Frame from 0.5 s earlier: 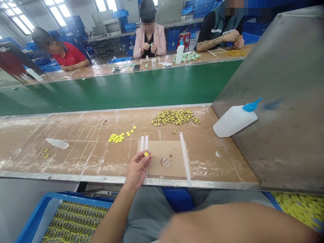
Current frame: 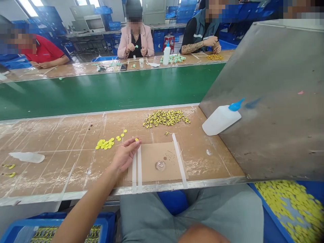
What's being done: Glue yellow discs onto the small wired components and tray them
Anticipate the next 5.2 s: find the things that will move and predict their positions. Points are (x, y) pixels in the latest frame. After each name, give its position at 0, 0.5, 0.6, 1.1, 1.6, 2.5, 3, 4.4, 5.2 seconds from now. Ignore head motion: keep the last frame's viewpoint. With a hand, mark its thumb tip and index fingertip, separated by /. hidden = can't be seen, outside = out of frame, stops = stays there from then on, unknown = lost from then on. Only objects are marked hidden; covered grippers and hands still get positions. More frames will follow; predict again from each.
yellow disc: (137, 140) (139, 133) (140, 134) (134, 145) (140, 159) (142, 162) (141, 162) (140, 163) (144, 166)
small yellow and black component: (167, 133) (167, 133) (167, 133) (166, 133) (165, 139) (163, 160) (161, 163) (161, 163) (166, 160)
left hand: (139, 141)/(137, 137) (138, 134)/(137, 131) (139, 135)/(138, 131) (133, 146)/(133, 142) (140, 161)/(138, 156) (140, 163)/(141, 158) (140, 163)/(141, 158) (139, 164)/(141, 159) (143, 167)/(143, 162)

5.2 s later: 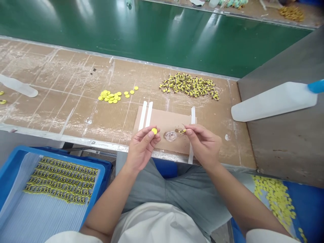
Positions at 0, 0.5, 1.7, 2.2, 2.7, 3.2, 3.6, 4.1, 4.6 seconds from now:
yellow disc: (154, 131) (161, 135) (174, 142) (178, 148) (176, 148) stops
small yellow and black component: (182, 131) (187, 132) (193, 140) (189, 147) (186, 147) (184, 146) (184, 146) (182, 146) (181, 147)
left hand: (154, 132)/(154, 126) (159, 134)/(161, 131) (174, 144)/(175, 138) (177, 149)/(179, 141) (175, 149)/(177, 141) (175, 148)/(177, 141) (175, 148)/(177, 141) stops
right hand: (186, 131)/(186, 127) (194, 130)/(189, 128) (198, 141)/(201, 133) (190, 151)/(198, 142) (187, 150)/(194, 144) (186, 150)/(191, 143) (185, 151)/(190, 143) (185, 151)/(188, 145) (184, 151)/(188, 147)

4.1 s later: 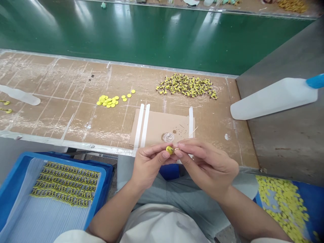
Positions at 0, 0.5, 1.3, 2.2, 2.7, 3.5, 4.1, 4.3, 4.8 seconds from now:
yellow disc: (170, 150) (170, 151) (170, 152) (172, 161) (173, 166) (175, 178) (180, 175) stops
small yellow and black component: (175, 148) (174, 150) (174, 150) (177, 158) (179, 163) (180, 173) (185, 169) (186, 170) (183, 169)
left hand: (170, 152)/(171, 144) (169, 153)/(170, 145) (171, 154)/(172, 147) (174, 162)/(173, 154) (176, 168)/(175, 158) (177, 180)/(174, 171) (182, 180)/(181, 170) (182, 181)/(182, 171) (180, 179)/(180, 172)
right hand: (179, 154)/(179, 148) (178, 154)/(179, 150) (178, 153)/(177, 148) (180, 162)/(182, 156) (183, 166)/(183, 162) (183, 177)/(182, 173) (187, 172)/(185, 163) (187, 173)/(186, 163) (185, 174)/(182, 164)

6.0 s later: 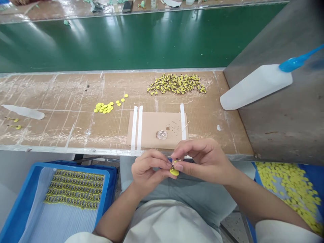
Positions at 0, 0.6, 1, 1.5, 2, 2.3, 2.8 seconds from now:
yellow disc: (174, 172) (174, 172) (170, 168) (168, 167) (167, 167) (167, 166) (163, 158)
small yellow and black component: (175, 164) (174, 164) (172, 161) (172, 166) (171, 168) (170, 163) (166, 154)
left hand: (176, 174)/(171, 168) (171, 172)/(173, 167) (169, 168)/(168, 163) (169, 173)/(167, 162) (168, 172)/(167, 161) (167, 171)/(166, 160) (164, 161)/(163, 152)
right hand: (176, 168)/(172, 160) (175, 167)/(172, 159) (174, 165)/(170, 157) (176, 170)/(172, 165) (177, 172)/(173, 171) (175, 168)/(173, 165) (168, 157)/(168, 152)

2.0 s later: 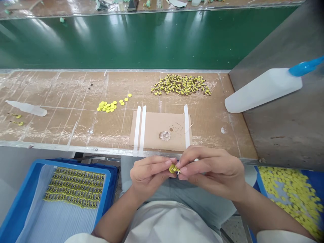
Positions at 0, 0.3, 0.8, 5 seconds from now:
yellow disc: (173, 169) (172, 168) (169, 159) hidden
small yellow and black component: (178, 171) (177, 166) (171, 155) hidden
left hand: (173, 174)/(173, 163) (172, 173)/(173, 162) (169, 162)/(168, 154) unknown
right hand: (184, 175)/(181, 174) (181, 170)/(181, 168) (174, 158)/(174, 153) (182, 98)/(184, 96)

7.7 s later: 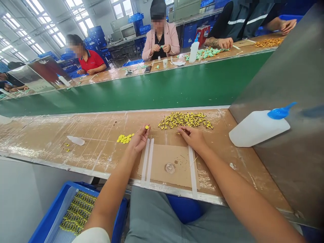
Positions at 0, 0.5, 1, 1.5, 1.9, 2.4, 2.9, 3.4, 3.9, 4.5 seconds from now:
yellow disc: (147, 127) (158, 133) (167, 147) (165, 151) (165, 152) (162, 154) (149, 161) (151, 158) (149, 159) (148, 160)
small yellow and black component: (181, 129) (181, 131) (171, 145) (168, 148) (168, 150) (167, 151) (174, 151) (173, 160) (171, 163) (170, 165)
left hand: (145, 127)/(147, 125) (159, 134)/(158, 129) (169, 149)/(165, 141) (167, 155)/(163, 145) (167, 157)/(162, 148) (164, 158)/(159, 149) (150, 164)/(148, 157) (153, 161)/(151, 154) (150, 161)/(148, 155) (149, 162)/(148, 156)
right hand: (180, 130)/(179, 129) (182, 126)/(179, 129) (173, 140)/(171, 142) (170, 145)/(169, 146) (170, 150)/(167, 148) (169, 153)/(167, 146) (176, 151)/(175, 146) (175, 160)/(175, 158) (175, 165)/(173, 162) (174, 166)/(170, 165)

